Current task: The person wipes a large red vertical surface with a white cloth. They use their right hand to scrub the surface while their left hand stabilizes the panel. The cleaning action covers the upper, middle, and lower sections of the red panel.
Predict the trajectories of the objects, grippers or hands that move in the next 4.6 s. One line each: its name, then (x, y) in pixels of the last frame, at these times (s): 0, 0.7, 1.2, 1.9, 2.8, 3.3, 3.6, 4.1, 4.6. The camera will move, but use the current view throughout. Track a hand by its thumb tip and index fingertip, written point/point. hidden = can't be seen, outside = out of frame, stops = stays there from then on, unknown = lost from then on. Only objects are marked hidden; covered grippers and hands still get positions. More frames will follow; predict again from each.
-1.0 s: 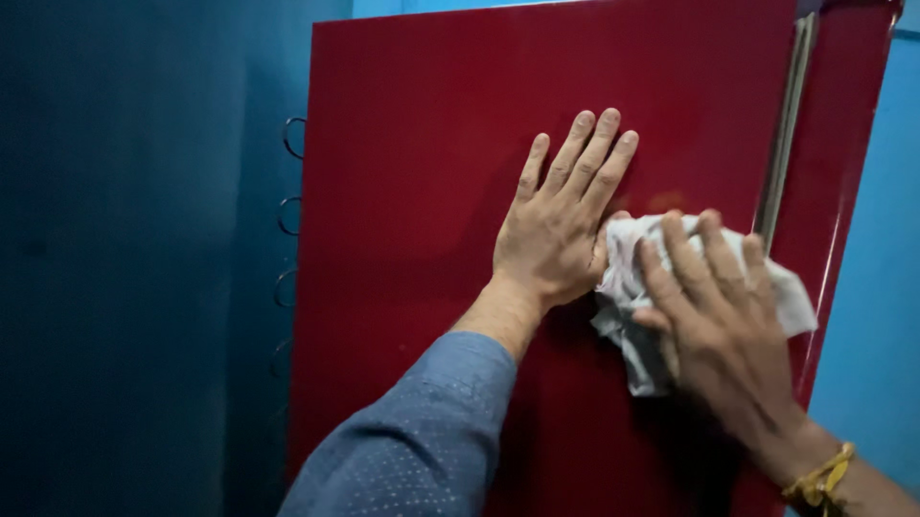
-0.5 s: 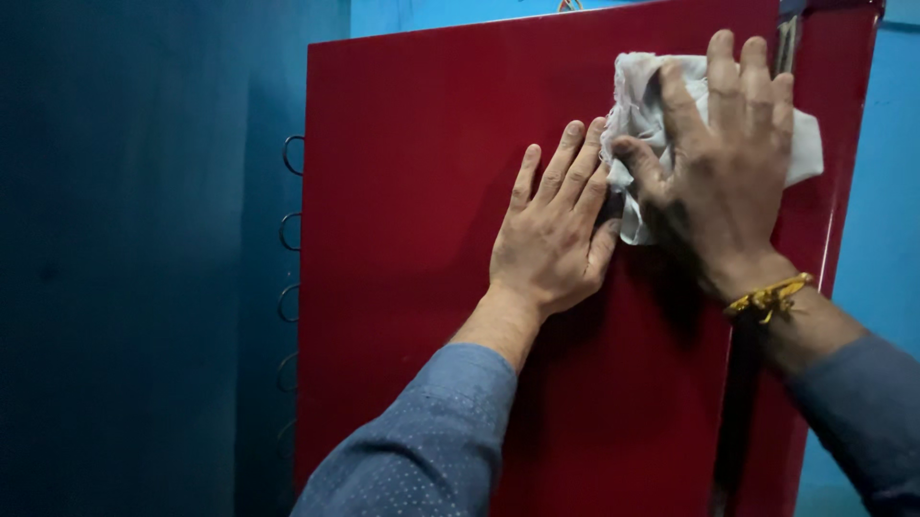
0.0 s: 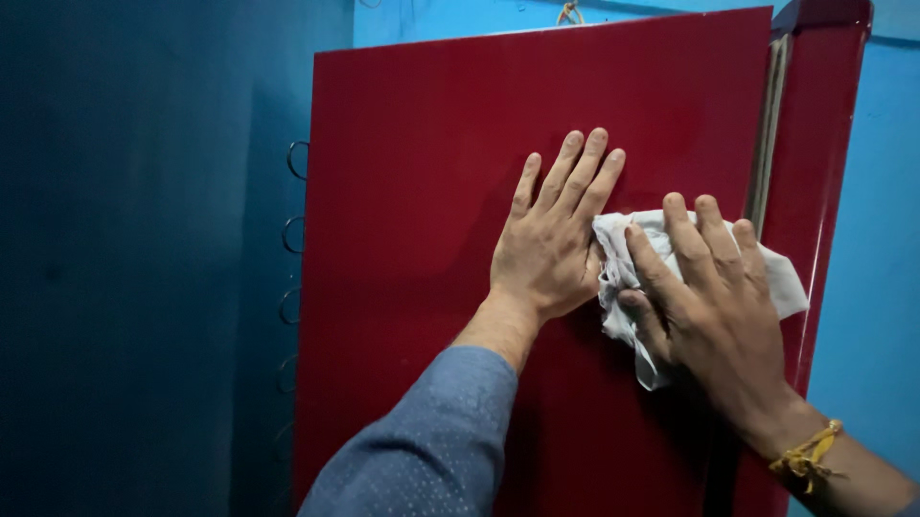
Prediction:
white cloth: (687, 281) (699, 157) (701, 221) (694, 179) (789, 66) (798, 220) (804, 125) (801, 108) (789, 178)
left hand: (599, 224)/(615, 150) (608, 225)/(612, 150) (604, 227)/(616, 154) (606, 231)/(613, 153) (615, 232)/(622, 156) (661, 194)/(641, 157) (693, 163)/(660, 81) (694, 166)/(680, 80) (693, 160)/(680, 74)
right hand: (622, 296)/(632, 233) (630, 161)/(666, 107) (637, 238)/(657, 174) (632, 189)/(652, 123) (801, 74)/(826, 22) (770, 225)/(821, 161) (792, 133)/(846, 64) (798, 119)/(845, 55) (772, 191)/(817, 121)

